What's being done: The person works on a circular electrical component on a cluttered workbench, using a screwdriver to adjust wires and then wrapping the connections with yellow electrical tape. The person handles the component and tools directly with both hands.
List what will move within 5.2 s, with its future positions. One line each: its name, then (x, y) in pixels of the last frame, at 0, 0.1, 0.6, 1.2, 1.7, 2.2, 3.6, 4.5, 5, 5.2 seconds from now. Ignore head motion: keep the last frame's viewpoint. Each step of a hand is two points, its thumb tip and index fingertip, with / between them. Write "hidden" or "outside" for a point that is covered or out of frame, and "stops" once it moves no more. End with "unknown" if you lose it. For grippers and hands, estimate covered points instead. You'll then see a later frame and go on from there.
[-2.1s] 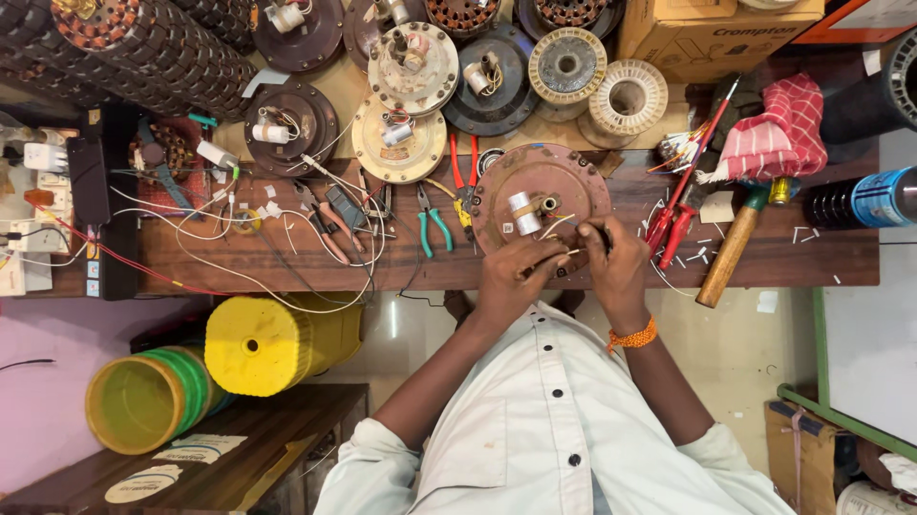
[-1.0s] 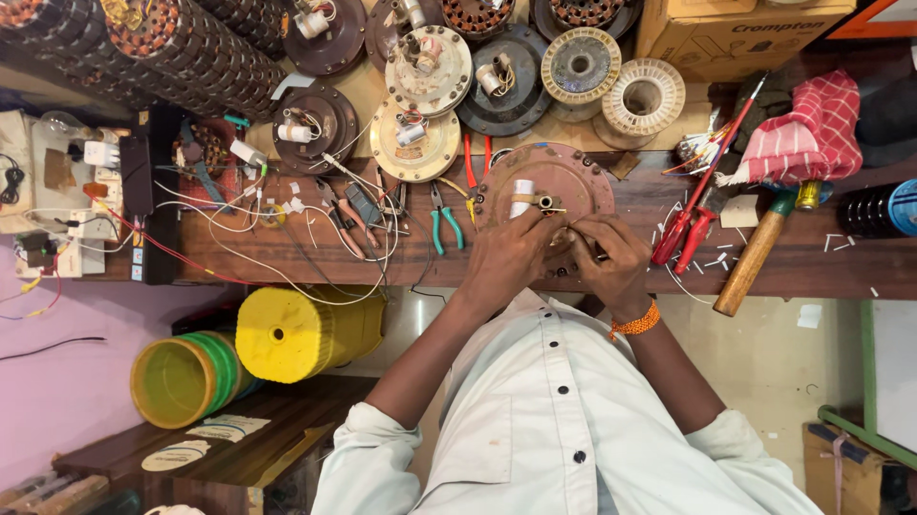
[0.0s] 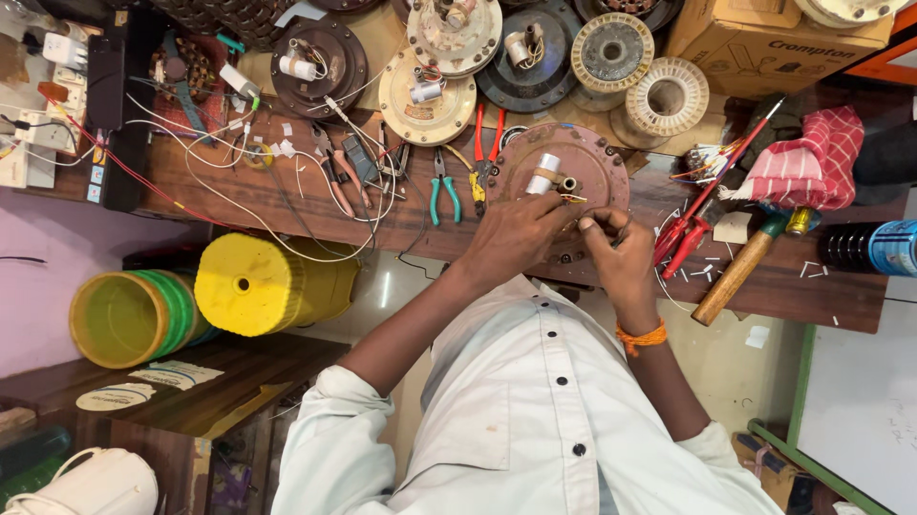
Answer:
green-handled screwdriver: (612, 237) (608, 251) (620, 236) (609, 237) (632, 242) (612, 240) (622, 242) (612, 244) stops
right hand: (587, 222)/(581, 226) (586, 221)/(578, 231) (588, 223)/(603, 200) (580, 218)/(590, 215) (602, 220)/(614, 203) (574, 226)/(600, 181) (582, 235)/(593, 216) (572, 227)/(589, 216) (570, 230)/(586, 217) (581, 224)/(583, 214)

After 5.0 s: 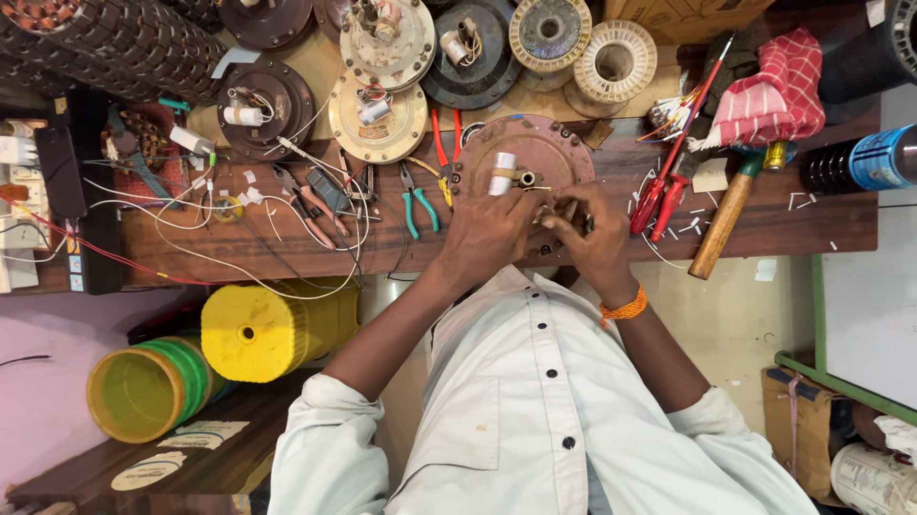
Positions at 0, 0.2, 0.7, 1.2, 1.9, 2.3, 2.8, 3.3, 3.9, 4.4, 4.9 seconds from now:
left hand: (540, 219)/(541, 197) (534, 214)/(540, 192) (532, 216)/(540, 194) (525, 215)/(540, 190) (536, 213)/(544, 188) (556, 211)/(549, 195) (555, 212)/(551, 193) (545, 203)/(542, 183) (519, 221)/(526, 202) (529, 218)/(533, 203) (530, 211)/(533, 200)
right hand: (548, 216)/(561, 200) (557, 209)/(557, 199) (554, 214)/(565, 196) (564, 196)/(548, 205) (569, 197)/(556, 196) (564, 200)/(571, 194) (566, 203)/(563, 199) (573, 229)/(561, 198) (548, 222)/(544, 211) (544, 223)/(545, 211) (549, 217)/(551, 206)

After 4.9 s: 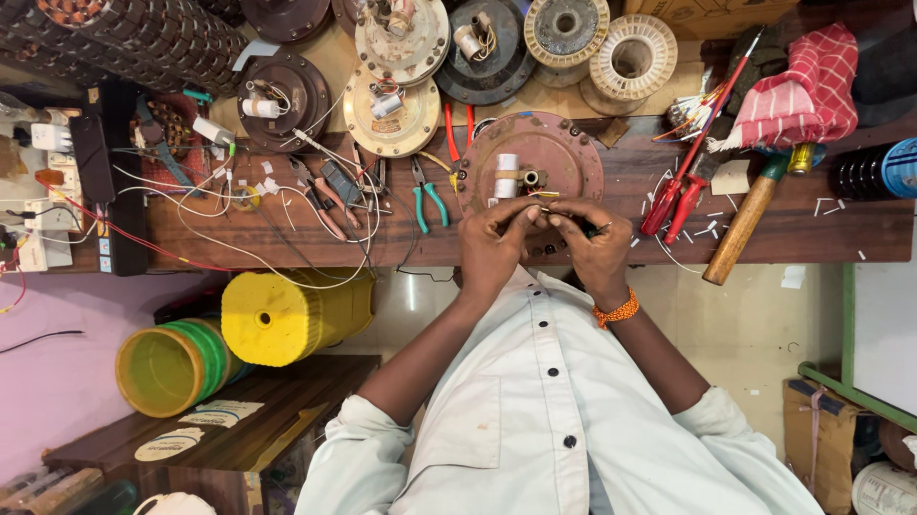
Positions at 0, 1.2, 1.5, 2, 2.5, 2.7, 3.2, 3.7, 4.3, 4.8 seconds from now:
green-handled screwdriver: (590, 229) (601, 211) (654, 203) (625, 213) (619, 212) (598, 210) (584, 200) (587, 193) (605, 185) (611, 207)
round reddish-brown fan motor: (530, 182) (529, 182) (530, 181) (537, 180) (544, 181) (547, 181) (551, 181) (541, 184) (547, 181) (549, 177)
white cylindrical capacitor with wires: (506, 176) (506, 188) (515, 197) hidden hidden hidden hidden hidden hidden (518, 202)
left hand: (534, 210)/(538, 199) (489, 206)/(501, 158) (557, 195)/(526, 148) (576, 205)/(549, 141) (552, 217)/(540, 161) (552, 212)/(546, 158) (531, 192)/(546, 166) (526, 214)/(536, 138) (528, 211)/(544, 138) (540, 194)/(522, 148)
right hand: (554, 216)/(556, 205) (569, 193)/(578, 187) (663, 166)/(669, 152) (631, 211)/(631, 197) (622, 218)/(621, 199) (600, 214)/(596, 203) (586, 202)/(581, 195) (586, 191)/(588, 192) (594, 200)/(588, 151) (572, 214)/(589, 196)

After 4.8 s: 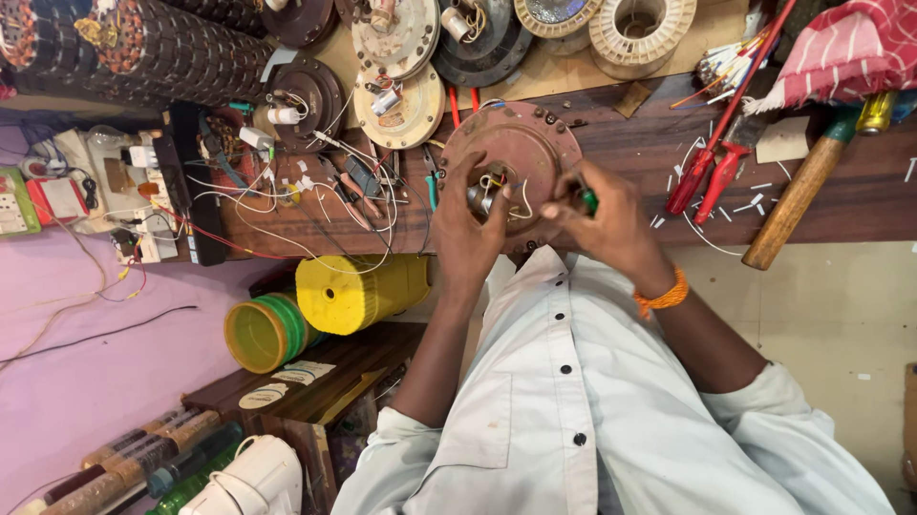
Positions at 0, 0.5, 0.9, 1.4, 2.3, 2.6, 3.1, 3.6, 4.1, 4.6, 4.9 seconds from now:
green-handled screwdriver: (587, 197) (559, 181) (558, 190) (565, 179) (568, 181) (566, 182) (560, 182) stops
left hand: (508, 189)/(476, 146) (503, 191)/(443, 139) (502, 194)/(452, 135) (507, 189)/(512, 157) (513, 180)/(497, 119) (517, 178)/(504, 114) (509, 169)/(524, 122) (509, 184)/(512, 166) (508, 162)/(496, 151) (509, 184)/(506, 174) (509, 185)/(512, 169)
right hand: (542, 209)/(566, 187) (531, 174)/(534, 160) (530, 185)/(533, 176) (536, 175)/(536, 168) (532, 182)/(532, 173) stops

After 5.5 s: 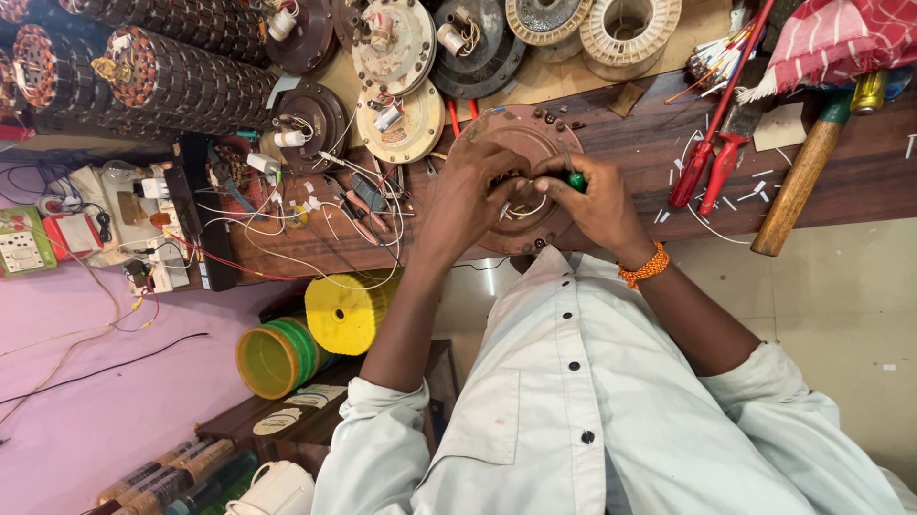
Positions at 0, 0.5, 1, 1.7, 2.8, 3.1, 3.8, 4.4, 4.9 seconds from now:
green-handled screwdriver: (575, 179) (558, 182) (555, 182) (551, 182) (662, 157) (724, 116) (580, 173) (576, 175) (576, 161)
left hand: (523, 186)/(527, 165) (528, 216)/(484, 143) (515, 210)/(479, 152) (511, 204)/(477, 156) (507, 201)/(492, 157) (504, 201)/(495, 143) (504, 202)/(493, 142) (499, 205)/(489, 142) (504, 201)/(486, 138)
right hand: (539, 182)/(539, 176) (529, 187)/(533, 176) (526, 182)/(532, 173) (526, 182)/(542, 179) (649, 178)/(663, 128) (697, 131)/(708, 120) (577, 161)/(611, 154) (571, 178)/(595, 152) (578, 167)/(595, 119)

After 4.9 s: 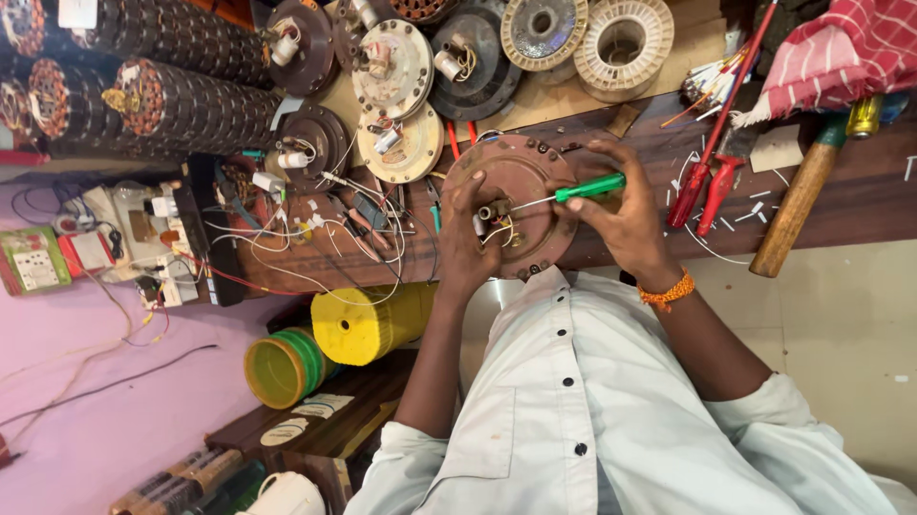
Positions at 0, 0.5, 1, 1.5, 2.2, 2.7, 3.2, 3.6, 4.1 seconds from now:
left hand: (500, 229)/(480, 172) (503, 228)/(483, 175) (504, 219)/(490, 177) (507, 220)/(486, 174) (507, 231)/(510, 188) (504, 232)/(510, 194) (510, 231)/(509, 193) (508, 224)/(496, 174) (510, 227)/(504, 195)
right hand: (570, 199)/(587, 152) (572, 198)/(592, 138) (579, 170)/(595, 145) (571, 183)/(595, 134) (590, 181)/(608, 159) (584, 180)/(606, 170) (580, 192)/(603, 155) (570, 184)/(603, 125) (577, 187)/(612, 130)

